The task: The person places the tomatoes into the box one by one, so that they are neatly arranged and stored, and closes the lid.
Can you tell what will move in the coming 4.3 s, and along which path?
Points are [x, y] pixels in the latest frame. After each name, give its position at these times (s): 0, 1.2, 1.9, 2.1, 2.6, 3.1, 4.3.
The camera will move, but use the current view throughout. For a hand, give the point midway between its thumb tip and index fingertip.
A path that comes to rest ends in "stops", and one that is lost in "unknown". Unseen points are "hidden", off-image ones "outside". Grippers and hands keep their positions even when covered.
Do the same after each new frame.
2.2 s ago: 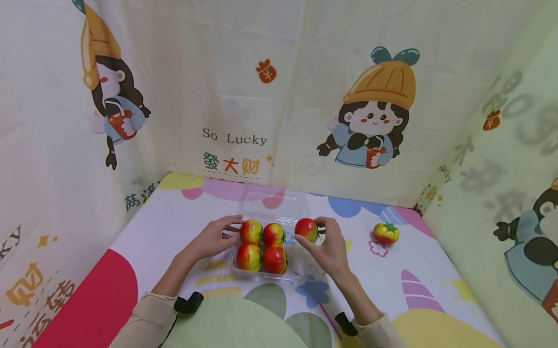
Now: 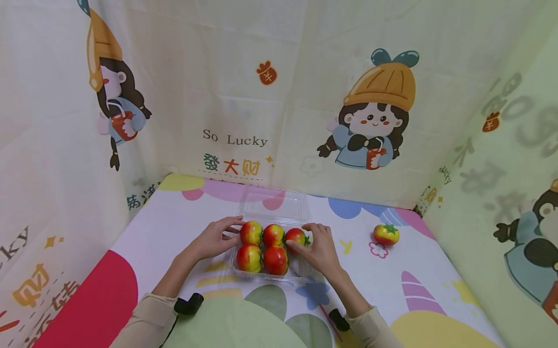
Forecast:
right hand: [295, 238] [291, 251] [288, 254] [288, 254] [290, 252] [294, 253] [319, 250]

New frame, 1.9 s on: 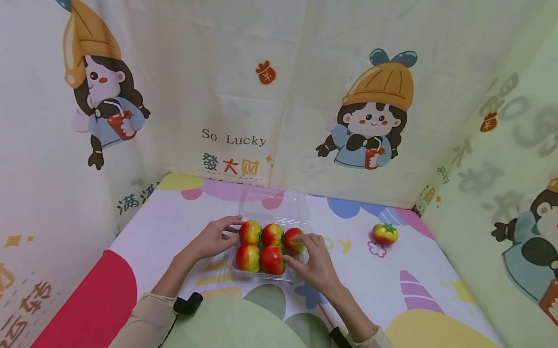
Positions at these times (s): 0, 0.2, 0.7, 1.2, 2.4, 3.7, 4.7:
right hand: [287, 253] [287, 253] [288, 251] [293, 252] [318, 249] [344, 239] [360, 234]

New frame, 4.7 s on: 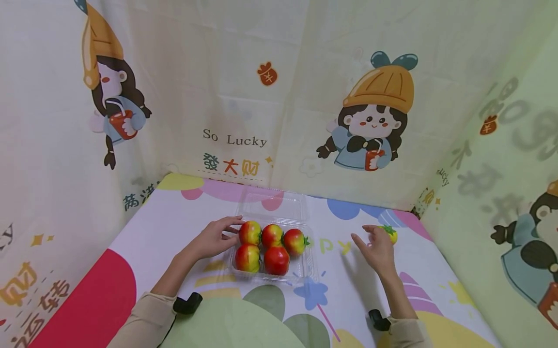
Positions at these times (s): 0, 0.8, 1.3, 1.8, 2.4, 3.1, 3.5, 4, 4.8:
right hand: [360, 235] [371, 233] [378, 233] [380, 234] [379, 232] [381, 235] [384, 238] stops

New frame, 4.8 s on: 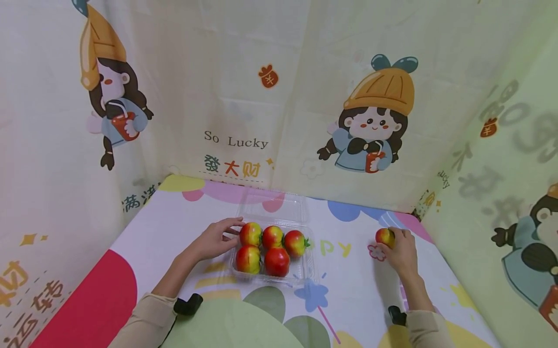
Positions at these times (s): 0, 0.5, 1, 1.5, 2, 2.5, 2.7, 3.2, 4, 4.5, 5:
red and yellow tomato: [385, 238] [383, 235] [380, 233] [373, 233] [369, 234] [363, 234] [361, 234] [352, 234] [337, 238] [327, 242] [318, 248]
right hand: [387, 240] [386, 236] [382, 235] [375, 235] [370, 236] [365, 237] [362, 236] [353, 237] [338, 242] [329, 245] [317, 251]

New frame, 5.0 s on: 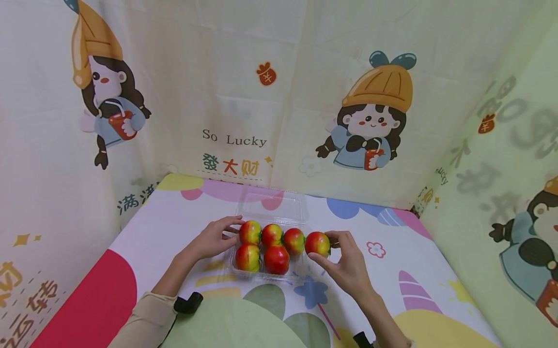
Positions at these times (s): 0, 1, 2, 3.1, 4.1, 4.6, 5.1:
red and yellow tomato: [317, 246] [302, 255] [297, 261] stops
left hand: [240, 232] [240, 232] [240, 232] [240, 231] [236, 212] [239, 203] [241, 202]
right hand: [317, 249] [300, 259] [296, 265] [311, 250] [313, 216] [311, 212] [309, 213]

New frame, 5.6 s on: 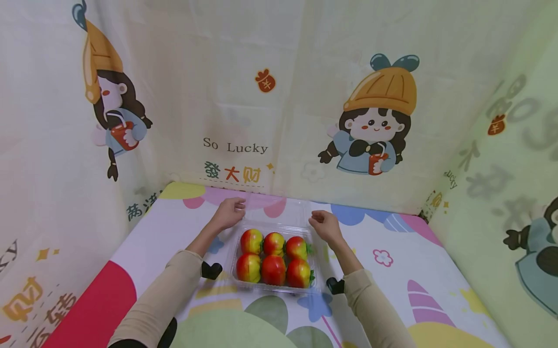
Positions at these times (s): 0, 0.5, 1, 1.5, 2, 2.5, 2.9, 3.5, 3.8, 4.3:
left hand: [243, 207] [245, 201] [245, 199] [242, 203] [237, 204] [235, 215] [236, 226] [234, 240] [234, 248] [233, 258]
right hand: [311, 218] [316, 210] [319, 208] [324, 210] [336, 212] [335, 227] [331, 239] [328, 253] [328, 258] [324, 269]

